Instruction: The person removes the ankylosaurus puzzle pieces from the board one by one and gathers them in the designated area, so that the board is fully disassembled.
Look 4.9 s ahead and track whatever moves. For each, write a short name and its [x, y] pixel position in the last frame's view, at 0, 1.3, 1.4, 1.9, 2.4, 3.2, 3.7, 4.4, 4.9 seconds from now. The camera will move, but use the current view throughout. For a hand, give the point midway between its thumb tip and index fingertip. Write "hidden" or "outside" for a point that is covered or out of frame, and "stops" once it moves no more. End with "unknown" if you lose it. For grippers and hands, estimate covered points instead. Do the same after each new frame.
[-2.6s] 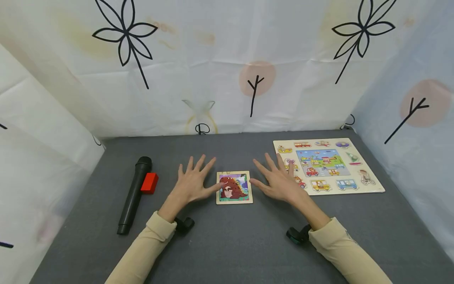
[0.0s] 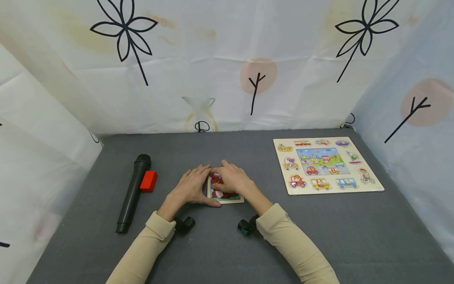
purple and red corner puzzle piece: [215, 178] [215, 178] [215, 178] [215, 178] [214, 179] [233, 165] [244, 162] [241, 163] [239, 163]
right hand: [209, 181] [209, 180] [209, 181] [209, 180] [211, 177] [230, 165] [241, 161] [238, 163] [237, 163]

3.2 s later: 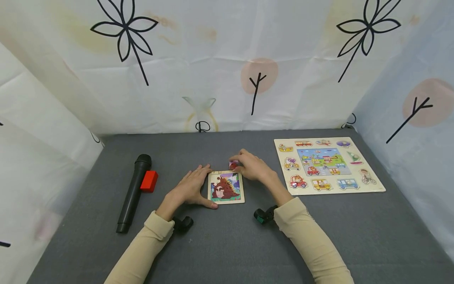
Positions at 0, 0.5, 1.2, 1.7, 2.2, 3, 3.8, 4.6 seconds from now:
purple and red corner puzzle piece: [233, 165] [244, 162] [242, 163] stops
right hand: [231, 165] [241, 162] [239, 163] [237, 163] [235, 163] [212, 179] [213, 184] [214, 184]

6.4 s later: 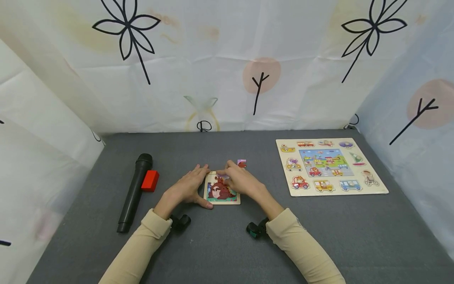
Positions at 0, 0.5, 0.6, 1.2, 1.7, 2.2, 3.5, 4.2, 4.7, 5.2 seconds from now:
purple edge puzzle piece with red spikes: [222, 178] [230, 173] [234, 170] [252, 163] [254, 163] [253, 163] hidden [254, 163] stops
right hand: [218, 178] [226, 172] [230, 170] [249, 162] [251, 163] [250, 163] [237, 167] [225, 181] [226, 184] [226, 185]

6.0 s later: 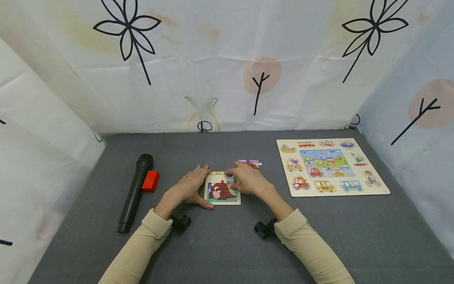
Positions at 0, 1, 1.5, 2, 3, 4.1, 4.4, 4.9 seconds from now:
purple, white and green corner puzzle piece: [231, 179] [235, 178] [252, 169] [266, 164] stops
right hand: [226, 181] [230, 177] [249, 167] [264, 162] [266, 163] [238, 169] [224, 177] [209, 190]

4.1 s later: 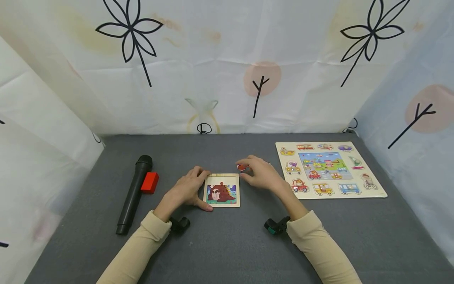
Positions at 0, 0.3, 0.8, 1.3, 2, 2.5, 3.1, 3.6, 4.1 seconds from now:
blue and red dinosaur face puzzle piece: [213, 190] [213, 190] [213, 190] [213, 189] [213, 188] [213, 188] [221, 184] [237, 181] [241, 180]
left hand: [211, 191] [210, 191] [210, 192] [210, 191] [210, 192] [210, 192] [209, 192] [202, 194] [202, 194]
right hand: [237, 171] [224, 179] [209, 191] [207, 193] [207, 192] [208, 190] [217, 184] [233, 181] [237, 180]

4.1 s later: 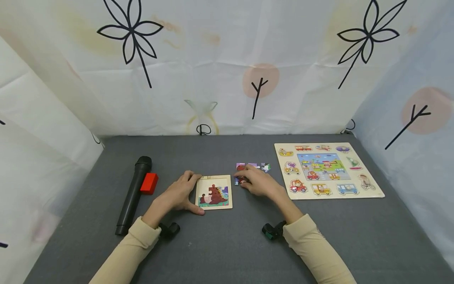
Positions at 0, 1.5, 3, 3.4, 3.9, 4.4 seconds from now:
right hand: [237, 180] [238, 178] [210, 194] stops

